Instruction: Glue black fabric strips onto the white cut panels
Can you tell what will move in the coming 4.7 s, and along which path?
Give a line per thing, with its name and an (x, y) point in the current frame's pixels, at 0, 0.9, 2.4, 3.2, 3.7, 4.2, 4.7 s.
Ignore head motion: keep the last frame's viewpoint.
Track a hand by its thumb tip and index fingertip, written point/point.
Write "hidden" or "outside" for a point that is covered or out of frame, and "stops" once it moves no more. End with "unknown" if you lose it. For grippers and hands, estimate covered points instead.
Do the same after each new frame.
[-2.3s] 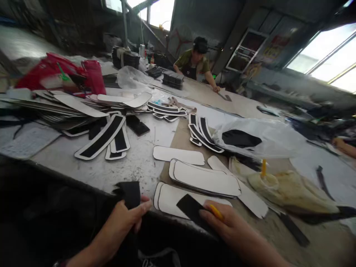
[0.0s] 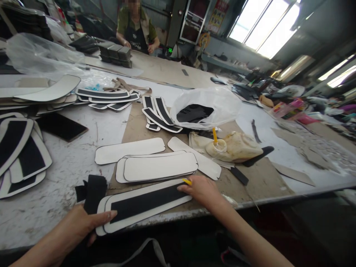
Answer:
yellow-handled glue brush: (189, 182) (214, 193) (190, 222) (123, 183) (136, 178) (146, 173) (90, 137)
bundle of black fabric strips: (93, 199) (61, 210) outside outside outside outside outside
black fabric strip: (149, 202) (155, 206) (115, 223) (33, 208) (29, 185) (21, 192) (63, 180)
white cut panel: (149, 202) (156, 205) (115, 223) (31, 209) (22, 188) (10, 196) (65, 180)
left hand: (118, 208)/(103, 224) (94, 205)/(87, 224) (45, 241)/(50, 248) outside outside/(0, 241) outside outside
right hand: (181, 186)/(191, 187) (194, 188)/(201, 199) (174, 199)/(177, 211) (104, 160)/(119, 180) unknown

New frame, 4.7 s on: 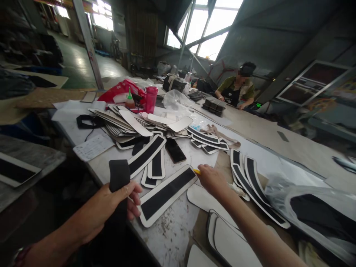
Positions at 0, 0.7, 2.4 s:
yellow-handled glue brush: (198, 172) (216, 182) outside
bundle of black fabric strips: (119, 194) (95, 207) outside
black fabric strip: (168, 193) (162, 201) (147, 236)
white cut panel: (168, 194) (162, 201) (147, 236)
left hand: (137, 183)/(140, 191) (119, 208)/(121, 220) outside/(168, 254)
right hand: (198, 172)/(199, 175) (194, 174)/(202, 179) outside

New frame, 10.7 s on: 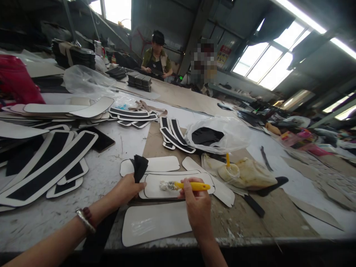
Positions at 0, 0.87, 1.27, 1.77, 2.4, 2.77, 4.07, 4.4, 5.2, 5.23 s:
yellow-handled glue brush: (185, 186) (199, 192) (264, 208) (173, 263) outside outside outside (204, 237) (201, 225) (200, 225)
bundle of black fabric strips: (138, 171) (137, 171) (129, 166) (131, 257) (137, 265) (139, 264) outside (122, 213) (122, 209) (122, 209)
black fabric strip: hidden hidden hidden hidden hidden hidden outside (165, 225) (168, 221) (168, 221)
left hand: (146, 183)/(141, 188) (145, 183)/(139, 188) (139, 179)/(131, 184) outside outside outside outside (136, 227)/(130, 226) (135, 221)/(121, 248) (135, 221)/(122, 247)
right hand: (188, 180)/(188, 182) (205, 187)/(202, 188) (256, 200)/(253, 198) (154, 238)/(161, 233) (158, 256)/(161, 266) (156, 264)/(166, 266) (193, 257)/outside (197, 232)/(199, 230) (196, 224)/(197, 229) (196, 225)/(198, 228)

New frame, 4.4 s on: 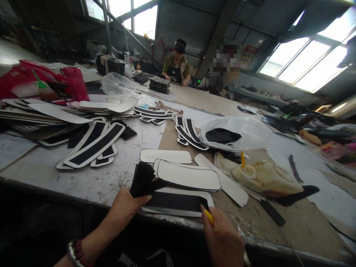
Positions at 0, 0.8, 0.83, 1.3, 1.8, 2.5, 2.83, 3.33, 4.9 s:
yellow-handled glue brush: (210, 218) (208, 213) (208, 213) (209, 210) (208, 207) (217, 203) (217, 202) (227, 211) (187, 216)
bundle of black fabric strips: (142, 184) (143, 181) (143, 181) (143, 182) (144, 183) (146, 184) (147, 183) (132, 184) (153, 202)
left hand: (152, 195)/(147, 195) (151, 192)/(141, 207) (151, 192)/(142, 206) unknown
right hand: (204, 211)/(206, 213) (203, 211)/(205, 216) (204, 211)/(205, 215) (204, 207)/(207, 212) (207, 207)/(206, 210) (215, 204)/(216, 208) (212, 199)/(216, 209) (211, 203)/(218, 215) (164, 205)/(165, 211)

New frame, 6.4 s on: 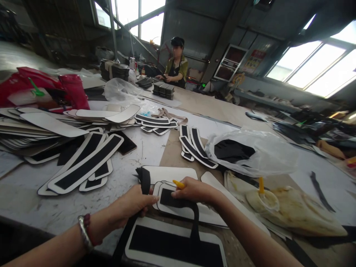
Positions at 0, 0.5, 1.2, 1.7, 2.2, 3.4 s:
yellow-handled glue brush: (180, 185) (177, 186) (224, 200) (222, 199) (223, 201) (267, 229)
bundle of black fabric strips: (143, 185) (153, 179) (154, 181) (154, 182) (154, 182) (149, 181)
black fabric strip: (190, 208) (189, 209) (190, 205) (190, 204) (192, 205) (200, 202)
left hand: (161, 197)/(158, 199) (165, 194)/(163, 194) (168, 195)/(155, 202) (168, 196)/(156, 203) (169, 197)/(160, 200) (167, 192)/(157, 196)
right hand: (174, 196)/(182, 200) (173, 200)/(181, 199) (218, 205)/(221, 206) (217, 204)/(220, 206) (216, 203)/(220, 207) (241, 200)/(244, 210)

